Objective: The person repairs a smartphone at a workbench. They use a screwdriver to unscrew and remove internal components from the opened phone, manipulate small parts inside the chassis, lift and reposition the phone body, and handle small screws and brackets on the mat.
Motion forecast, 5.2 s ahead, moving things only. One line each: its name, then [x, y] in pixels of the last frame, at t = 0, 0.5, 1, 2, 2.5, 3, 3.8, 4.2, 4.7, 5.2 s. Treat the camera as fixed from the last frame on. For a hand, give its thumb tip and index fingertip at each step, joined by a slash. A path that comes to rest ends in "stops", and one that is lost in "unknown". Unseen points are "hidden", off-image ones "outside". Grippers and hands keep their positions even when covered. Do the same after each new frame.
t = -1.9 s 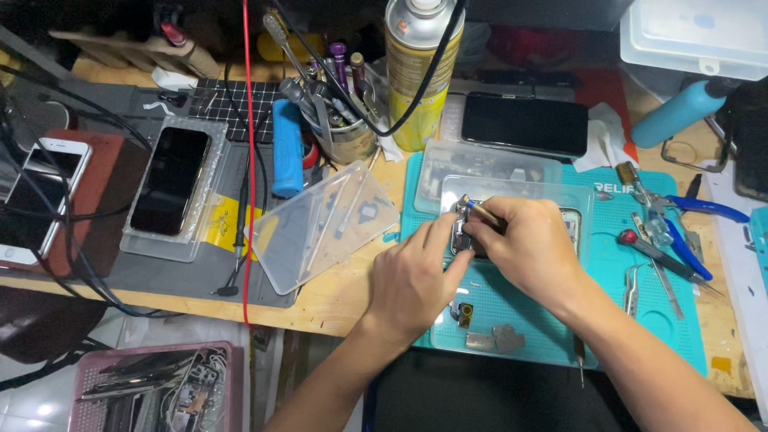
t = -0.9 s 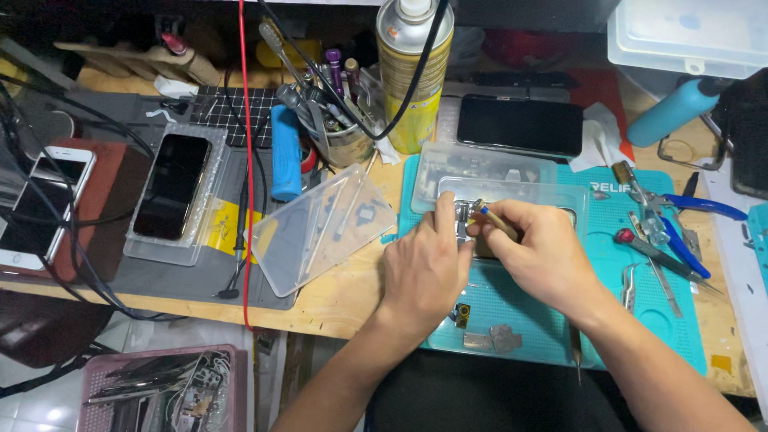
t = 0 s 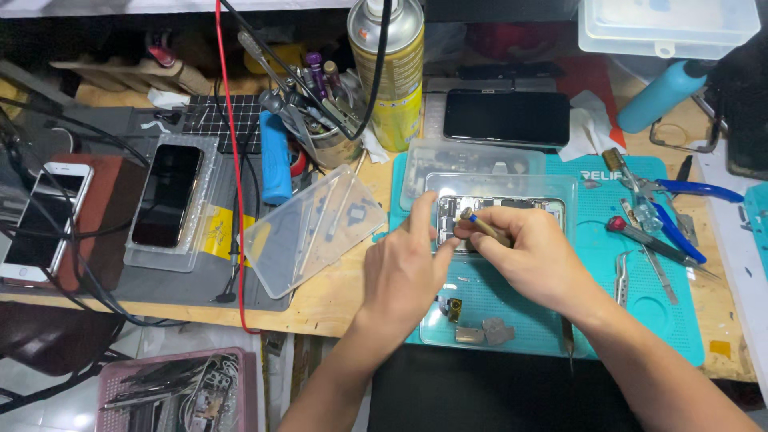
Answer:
brass screwdriver with blue band: [486, 228] [487, 221] [487, 229] [479, 231] [603, 218] [621, 253] [598, 251] stops
brass screwdriver with black cap: [568, 336] [568, 336] [568, 336] [568, 336] [568, 336] [568, 336] [597, 293] [656, 212] [676, 212] [564, 253]
left hand: [450, 244]/[430, 197] [442, 226]/[434, 192] [442, 227]/[434, 194] [444, 228]/[436, 197] [436, 221]/[429, 194] [525, 284]/[530, 271] [548, 274]/[564, 260] [551, 254]/[586, 231] [486, 221]/[491, 202] [456, 268]/[455, 258]
right hand: [469, 237]/[460, 228] [465, 230]/[462, 221] [472, 238]/[461, 238] [471, 236]/[461, 233] [573, 214]/[564, 202] [574, 247]/[588, 219] [604, 263]/[585, 265] [615, 237]/[628, 220] [641, 221]/[652, 207] [544, 271]/[581, 212]

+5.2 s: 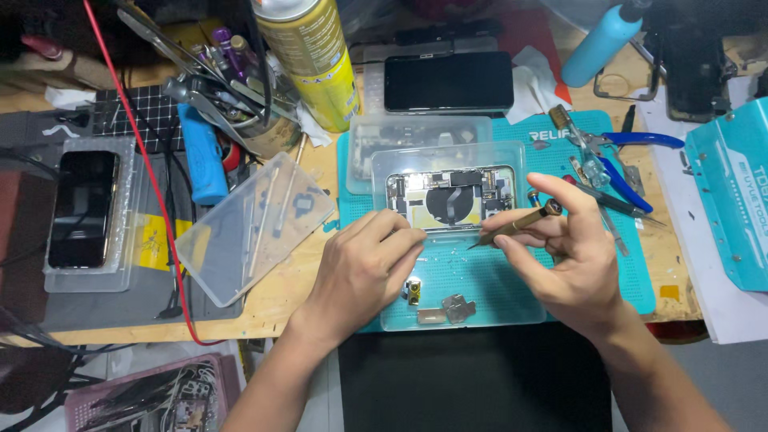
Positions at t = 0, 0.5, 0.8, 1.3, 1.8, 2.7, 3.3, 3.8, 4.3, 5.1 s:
brass screwdriver with black cap: [518, 223] [503, 227] [534, 221] [548, 221] [543, 222] [541, 207] [510, 215] [512, 229] [484, 242] [480, 247]
left hand: [418, 249]/[416, 239] [434, 259]/[432, 248] [453, 264]/[450, 242] [474, 277]/[462, 262] [478, 281]/[462, 266] [364, 217]/[357, 211] [363, 224]/[356, 219] [424, 248]/[416, 245] [438, 255]/[430, 249] [440, 254]/[430, 251]
right hand: [506, 241]/[535, 177] [490, 245]/[507, 191] [525, 238]/[565, 171] [544, 228]/[584, 159] [538, 229]/[576, 156] [531, 218]/[535, 172] [502, 230]/[504, 218] [492, 239]/[496, 210] [479, 254]/[514, 202] [475, 257]/[506, 210]

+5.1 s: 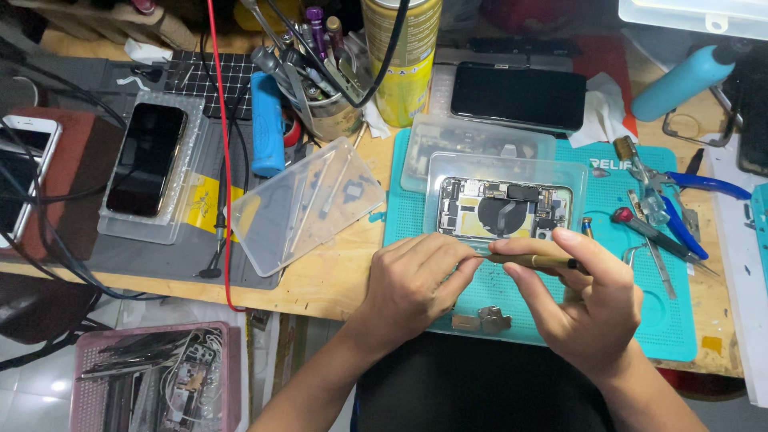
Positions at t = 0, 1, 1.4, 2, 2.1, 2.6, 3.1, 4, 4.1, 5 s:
brass screwdriver with black cap: [532, 260] [555, 232] [552, 231] [519, 229] [517, 227] [512, 227] [500, 227] [486, 226] [485, 226] [468, 224]
left hand: [476, 262]/[467, 257] [469, 212]/[442, 178] [463, 206]/[442, 169] [462, 212]/[442, 169] [459, 212]/[442, 168] [457, 215]/[451, 172] [456, 214]/[451, 171] [466, 210]/[455, 171] [475, 213]/[455, 171] [474, 212]/[456, 167]
right hand: [511, 271]/[558, 229] [530, 239]/[587, 200] [530, 236]/[585, 197] [500, 234]/[532, 192] [499, 234]/[532, 192] [497, 235]/[525, 190] [487, 236]/[504, 190] [479, 236]/[492, 191] [474, 237]/[487, 192] [463, 239]/[463, 198]

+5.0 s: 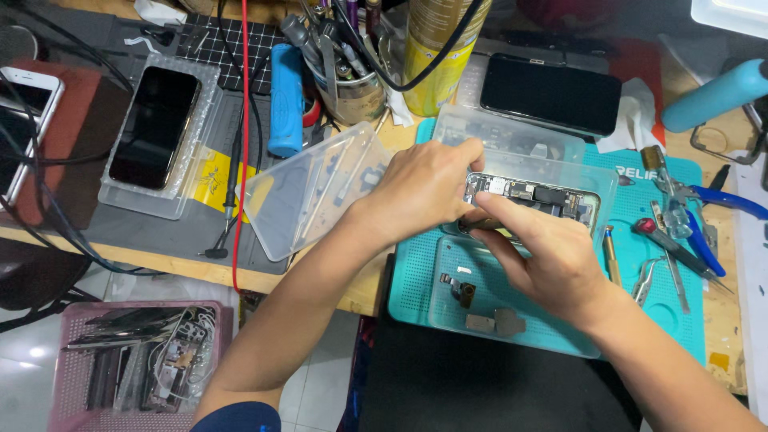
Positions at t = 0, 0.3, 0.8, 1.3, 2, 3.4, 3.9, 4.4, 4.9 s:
brass screwdriver with black cap: [484, 223] [489, 222] [507, 221] [531, 227] [514, 226] [487, 228] stops
right hand: [476, 238]/[483, 196] [482, 234]/[494, 188] [494, 233]/[521, 189] [509, 233]/[542, 186] [498, 236]/[524, 191] [495, 236]/[488, 199] [496, 248]/[494, 209] [487, 245]/[490, 207] [486, 235]/[486, 204]

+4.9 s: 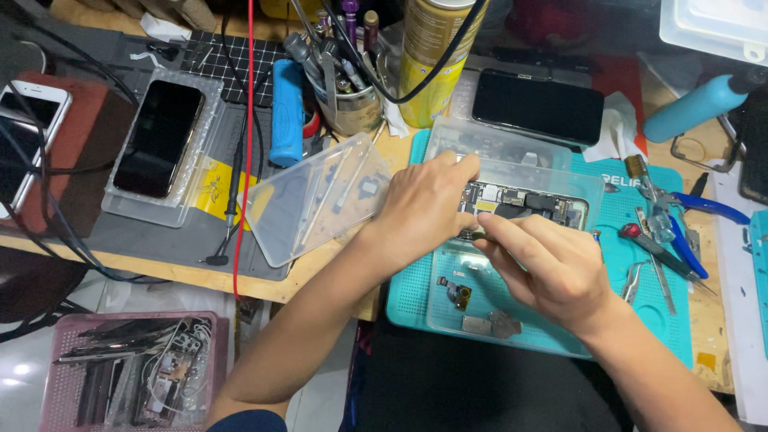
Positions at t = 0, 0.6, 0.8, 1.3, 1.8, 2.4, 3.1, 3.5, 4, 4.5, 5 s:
brass screwdriver with black cap: [480, 234] [482, 239] [480, 240] [483, 235] [517, 233] [511, 237] [493, 238] [479, 236] [494, 231] [495, 231] [543, 220]
right hand: [481, 240]/[480, 209] [489, 242]/[491, 212] [490, 243]/[483, 215] [495, 246]/[493, 217] [506, 240]/[541, 194] [500, 245]/[533, 203] [488, 245]/[502, 211] [485, 241]/[482, 212] [494, 236]/[499, 201] [491, 239]/[503, 197] [524, 227]/[575, 183]

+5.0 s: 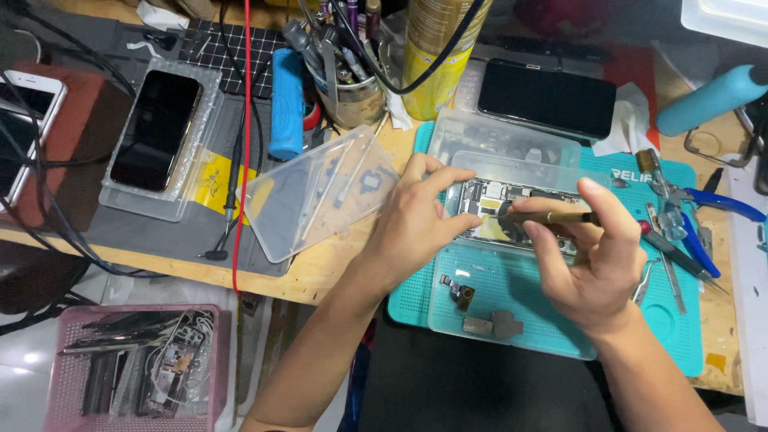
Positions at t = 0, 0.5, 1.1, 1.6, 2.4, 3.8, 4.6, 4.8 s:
brass screwdriver with black cap: [550, 217] [555, 199] [556, 202] [585, 198] [609, 246] [612, 263] [528, 255] [520, 252]
left hand: [476, 222]/[472, 175] [475, 227]/[472, 177] [474, 221]/[469, 174] [476, 218]/[466, 174] [492, 271]/[487, 254] [471, 241]/[474, 232] [464, 238]/[465, 228] [459, 236]/[461, 225]
right hand: [529, 224]/[584, 180] [540, 205]/[593, 158] [540, 206]/[594, 162] [562, 199]/[629, 158] [592, 255]/[599, 237] [581, 262]/[590, 254] [510, 263]/[518, 243] [503, 261]/[510, 242]

